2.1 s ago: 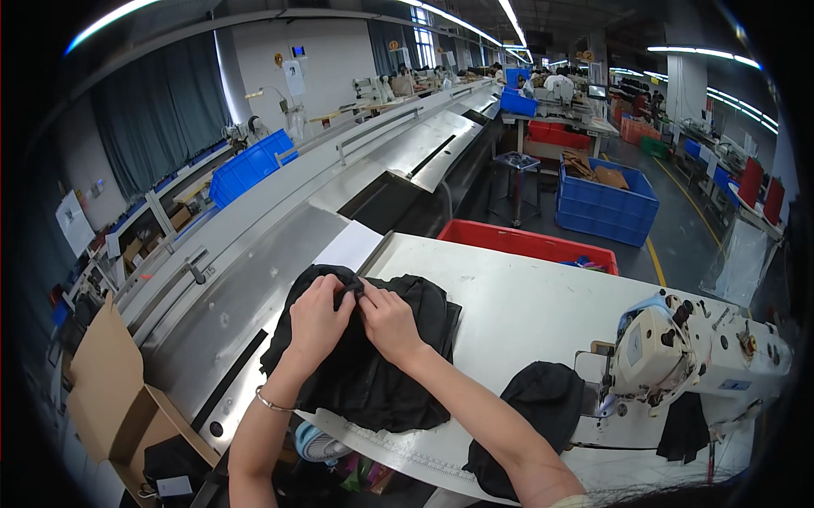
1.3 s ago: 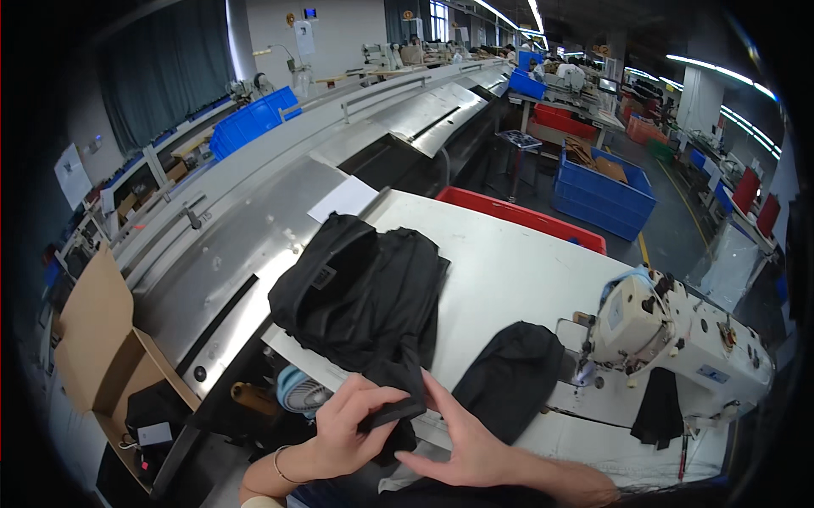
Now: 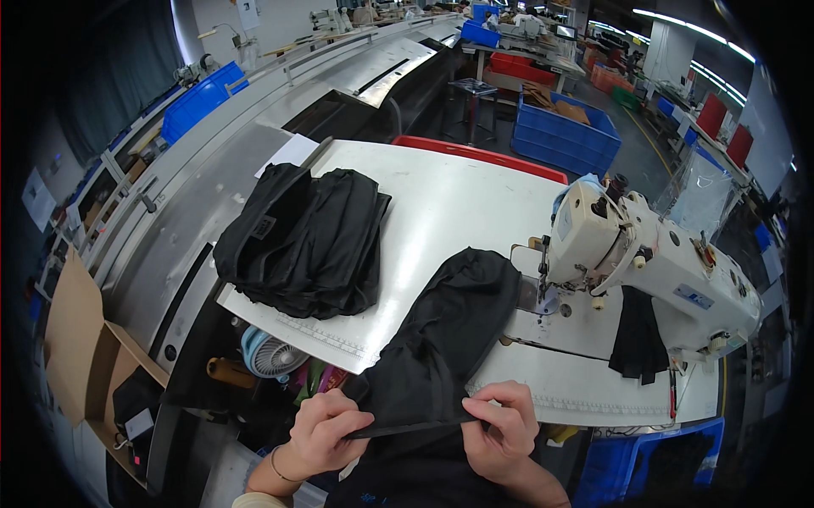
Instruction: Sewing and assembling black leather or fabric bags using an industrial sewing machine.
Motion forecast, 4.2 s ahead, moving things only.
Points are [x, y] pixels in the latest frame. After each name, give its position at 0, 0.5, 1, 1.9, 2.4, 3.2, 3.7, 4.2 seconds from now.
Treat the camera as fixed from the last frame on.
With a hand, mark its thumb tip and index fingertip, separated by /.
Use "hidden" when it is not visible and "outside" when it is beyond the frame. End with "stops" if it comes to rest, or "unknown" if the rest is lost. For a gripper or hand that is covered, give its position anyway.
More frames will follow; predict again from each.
black fabric cap-shaped piece with dark label: [410, 396] [413, 395] [411, 392] [414, 390] [416, 388] [191, 189] [170, 248] [259, 370]
left hand: [369, 419]/[366, 413] [349, 426]/[375, 409] [351, 422]/[375, 407] [353, 431]/[379, 412] [353, 428]/[380, 409] [155, 108]/[153, 105] [120, 190]/[122, 178] [222, 351]/[212, 338]
right hand: [465, 405]/[468, 404] [463, 403]/[475, 400] [463, 402]/[475, 393] [464, 397]/[475, 392] [465, 394]/[473, 389] outside outside/[547, 506] [549, 507]/[550, 494]

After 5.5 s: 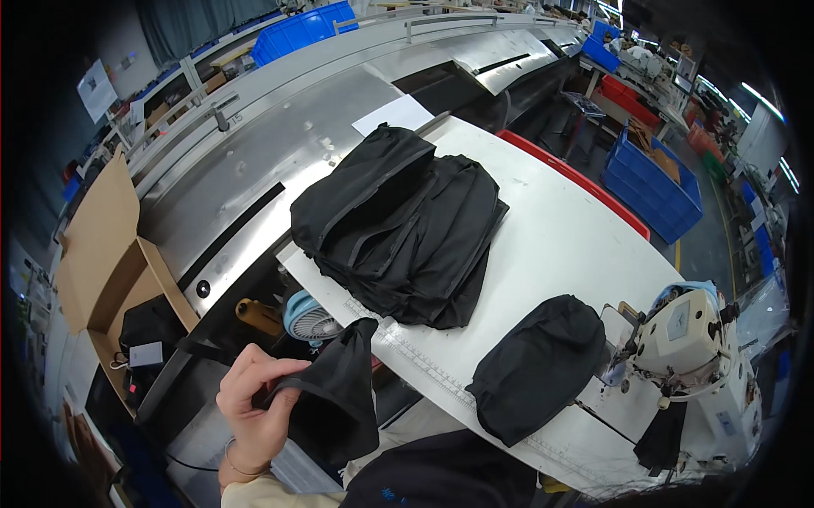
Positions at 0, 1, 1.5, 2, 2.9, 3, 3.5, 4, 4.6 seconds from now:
black fabric cap-shaped piece with dark label: [334, 394] [236, 252] [383, 185] [397, 196] stops
black fabric cap-shaped piece with white label: [539, 367] [539, 367] [539, 367] [537, 347] [499, 381] [482, 391] [495, 383] [531, 383] [549, 390]
left hand: [296, 386]/[300, 363] [166, 189]/[174, 172] [460, 205]/[459, 189] [587, 391]/[606, 358] [524, 351]/[546, 331] [515, 354]/[535, 340] [573, 340]/[577, 337] [593, 343]/[602, 333] [602, 343]/[611, 333]

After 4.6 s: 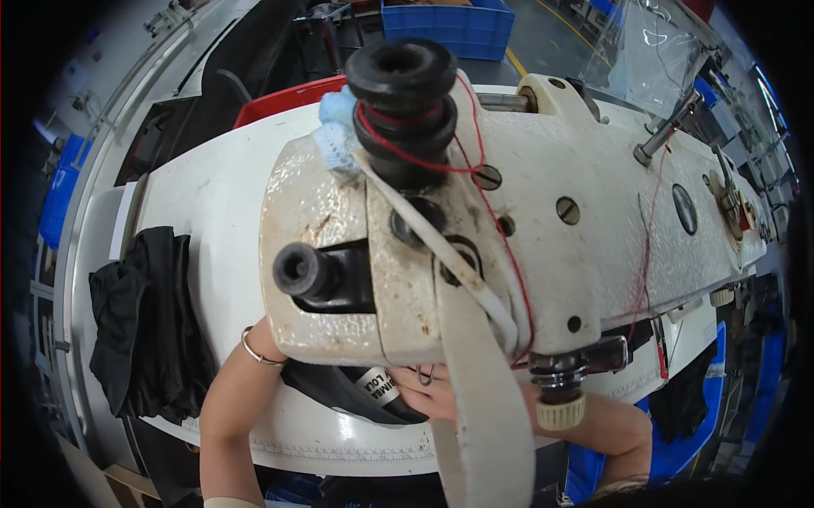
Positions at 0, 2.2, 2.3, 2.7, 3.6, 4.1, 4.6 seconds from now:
black fabric cap-shaped piece with white label: [350, 387] [337, 350] [337, 350] [337, 350] [337, 350] [338, 347] [282, 325]
narrow black fabric strip: hidden hidden outside outside [426, 500] [445, 490] [433, 431]
left hand: [372, 285]/[378, 259] outside outside outside outside [424, 449]/[427, 425] [371, 373]/[370, 353]
right hand: [416, 397]/[382, 377] outside/[389, 494] outside/[400, 503] outside/[403, 504] outside outside/[436, 497] [460, 362]/[454, 348]

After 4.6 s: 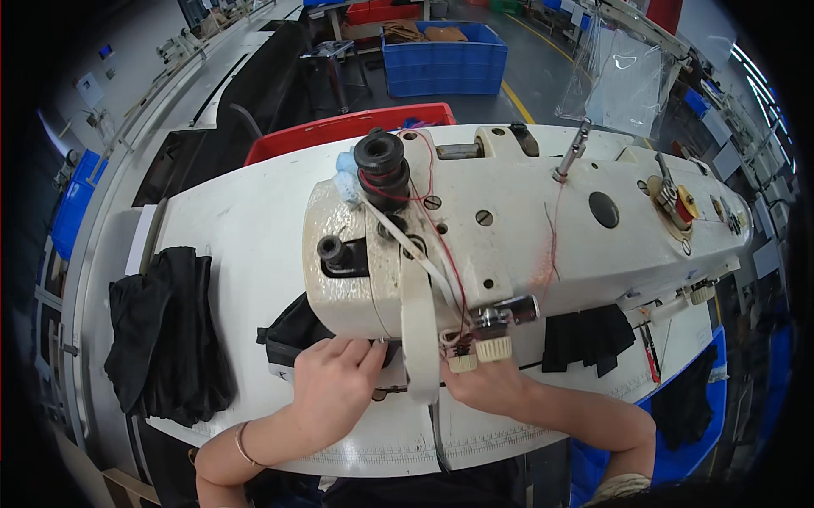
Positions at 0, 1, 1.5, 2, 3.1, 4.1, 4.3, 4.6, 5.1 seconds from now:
black fabric cap-shaped piece with white label: [305, 333] [268, 327] [270, 328] [276, 325] [298, 323] [316, 326] [310, 338] [298, 363] [307, 385]
left hand: [383, 377]/[382, 358] [383, 384]/[403, 356] [389, 382]/[405, 358] [390, 382]/[405, 351] [401, 372]/[416, 350] [376, 377]/[372, 359] [390, 383]/[393, 371] [382, 402]/[400, 380] [389, 404]/[407, 384]
right hand: [464, 372]/[459, 358] [432, 407]/[429, 390] [434, 407]/[430, 388] [437, 411]/[432, 392] [430, 390]/[419, 366] [460, 396]/[432, 384] [448, 393]/[430, 380] [442, 395]/[437, 385] [451, 414]/[436, 396]

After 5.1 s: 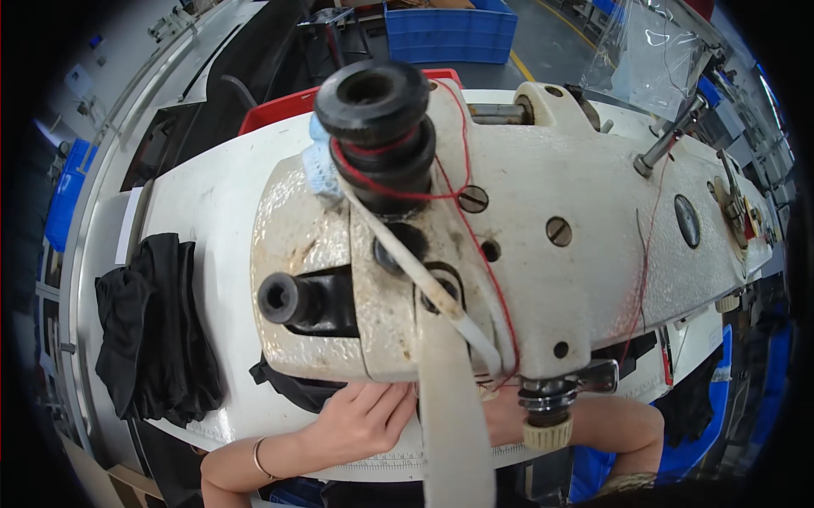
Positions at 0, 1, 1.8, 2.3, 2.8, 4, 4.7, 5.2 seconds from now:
black fabric cap-shaped piece with white label: [299, 385] [290, 335] [350, 389] [352, 383] [288, 318] [360, 384] stops
narrow black fabric strip: hidden [420, 412] [434, 405] [439, 402] [424, 396] [429, 417] [430, 417] [428, 409]
left hand: [387, 404]/[406, 383] [382, 375]/[392, 356] [388, 488]/[388, 483] [376, 472]/[381, 466] [255, 289]/[257, 280] [399, 478]/[417, 460] stops
right hand: [453, 412]/[437, 395] [446, 390]/[425, 378] [446, 470]/[423, 439] [442, 500]/[421, 461] [443, 480]/[436, 466] [447, 496]/[439, 476] stops

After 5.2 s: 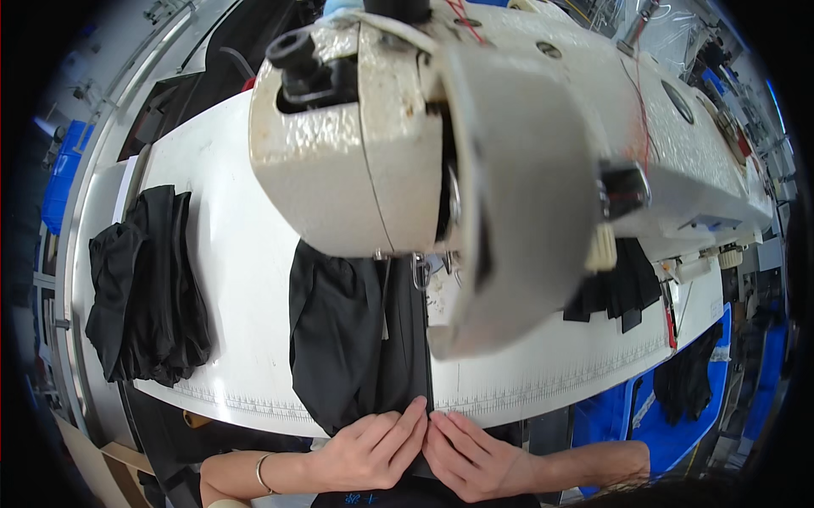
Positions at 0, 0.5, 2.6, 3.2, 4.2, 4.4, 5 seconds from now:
black fabric cap-shaped piece with white label: [356, 333] hidden [296, 189] [287, 309] [292, 382] [285, 388] [307, 339]
narrow black fabric strip: [429, 362] hidden [481, 398] [428, 379] [425, 376] [396, 363] [406, 386]
left hand: [401, 437]/[416, 416] [400, 368]/[422, 338] [357, 300]/[358, 278] [344, 363]/[347, 322] [377, 320]/[375, 292] [367, 317]/[369, 300] [372, 253]/[389, 217]
right hand: [447, 464]/[435, 441] [446, 383]/[436, 367] [444, 342]/[416, 317] [388, 327]/[380, 331] [401, 336]/[384, 329] [420, 392]/[392, 382] [444, 339]/[416, 311]

